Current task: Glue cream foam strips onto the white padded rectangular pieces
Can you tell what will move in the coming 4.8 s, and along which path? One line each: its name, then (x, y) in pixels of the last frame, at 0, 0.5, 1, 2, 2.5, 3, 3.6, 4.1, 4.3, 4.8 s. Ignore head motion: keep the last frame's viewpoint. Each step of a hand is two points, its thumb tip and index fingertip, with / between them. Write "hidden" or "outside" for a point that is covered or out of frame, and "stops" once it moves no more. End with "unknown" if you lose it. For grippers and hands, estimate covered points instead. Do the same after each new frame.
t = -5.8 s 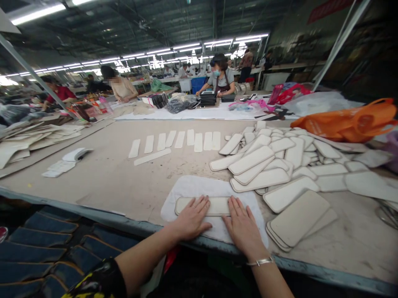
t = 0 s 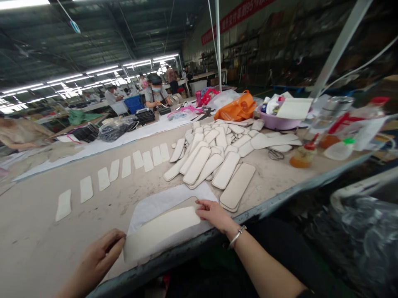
cream foam strip: (162, 231) (166, 218) (164, 217) (166, 217) (168, 217) (170, 216) (172, 216) stops
left hand: (126, 241)/(126, 246) (140, 226)/(139, 234) (141, 224)/(138, 235) (142, 227)/(140, 228) (140, 239)/(144, 236) (141, 241)/(145, 234) (140, 242)/(146, 235) stops
right hand: (197, 211)/(195, 202) (198, 200)/(197, 187) (197, 201)/(197, 186) (198, 202)/(196, 186) (197, 203)/(196, 188) (198, 202)/(202, 182) (198, 203)/(200, 185) (199, 203)/(200, 187) stops

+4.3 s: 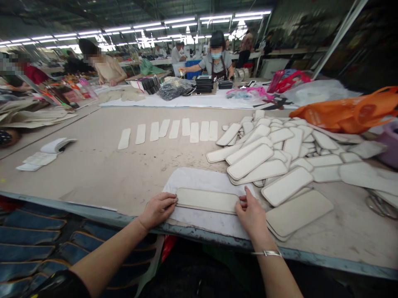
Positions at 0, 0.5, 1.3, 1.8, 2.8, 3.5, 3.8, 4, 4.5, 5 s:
left hand: (175, 204)/(179, 201) (174, 204)/(178, 202) (177, 207)/(184, 205) (176, 207)/(183, 205) (171, 199)/(175, 193) (212, 224)/(211, 199) (210, 221)/(213, 200) (208, 220)/(213, 200) (210, 208)/(203, 188) (211, 214)/(210, 194)
right hand: (240, 203)/(245, 187) (241, 204)/(244, 187) (241, 204)/(243, 188) (241, 203)/(246, 188) (223, 214)/(234, 197) (223, 215)/(234, 197) (213, 220)/(221, 197) (210, 221)/(219, 199) (221, 219)/(234, 200) (222, 220)/(233, 201)

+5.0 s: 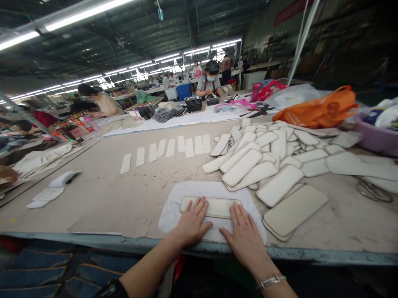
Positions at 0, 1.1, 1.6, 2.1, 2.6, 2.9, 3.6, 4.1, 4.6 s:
white padded rectangular piece: (211, 208) (226, 223) (229, 227) (257, 156) (271, 172) stops
cream foam strip: (211, 207) (225, 223) (229, 226) (257, 156) (271, 172) stops
white padded rectangular piece: (295, 210) (295, 210) (295, 210) (295, 210) (295, 210) (295, 210) (307, 202) (257, 201) (206, 218)
left hand: (211, 224)/(209, 203) (211, 229)/(213, 230) (214, 227)/(213, 232) (250, 158)/(241, 154) (291, 223)/(281, 207) (304, 231)/(286, 209) (289, 218)/(282, 215) (229, 202)/(233, 200) (187, 199)/(189, 197)
right hand: (223, 228)/(231, 207) (262, 202)/(253, 206) (277, 202)/(264, 210) (237, 225)/(236, 225) (230, 232)/(222, 224) (231, 225)/(225, 214) (232, 229)/(223, 217) (235, 226)/(229, 220) (226, 221)/(225, 209)

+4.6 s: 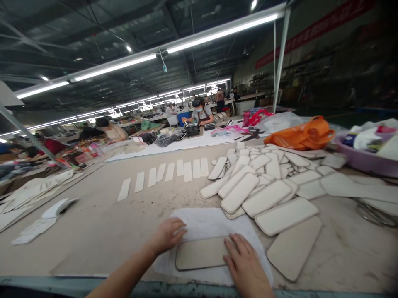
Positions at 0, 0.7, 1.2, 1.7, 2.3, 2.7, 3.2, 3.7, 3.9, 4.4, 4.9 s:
cream foam strip: (188, 171) (188, 171) (189, 173) (183, 223) (195, 248) (201, 251) (208, 251) stops
left hand: (184, 230)/(186, 227) (188, 182)/(187, 183) (190, 182)/(189, 183) (166, 222)/(165, 220) (165, 258)/(164, 253) (175, 253)/(170, 261) (181, 248)/(175, 258) (181, 249)/(177, 256) (180, 249)/(177, 256) (177, 258)/(177, 247) (176, 269)/(183, 263)
right hand: (226, 257)/(224, 241) (228, 258)/(223, 240) (228, 257)/(224, 239) (239, 247)/(235, 233) (246, 245)/(241, 249) (246, 249)/(246, 258) (248, 252)/(250, 261) stops

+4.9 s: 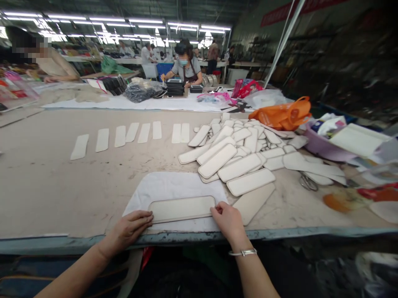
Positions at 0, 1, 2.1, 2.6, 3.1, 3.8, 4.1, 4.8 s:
left hand: (147, 225)/(155, 219) (146, 221)/(153, 217) (150, 208)/(152, 203) (150, 209)/(153, 207) (150, 210)/(153, 207) (150, 211)/(152, 208) (150, 211)/(152, 209) (143, 207)/(144, 201)
right hand: (214, 208)/(216, 214) (213, 209)/(215, 214) (214, 208)/(215, 214) (215, 209)/(215, 214) (215, 210)/(216, 215) (215, 210)/(219, 211) (198, 217)/(199, 199) unknown

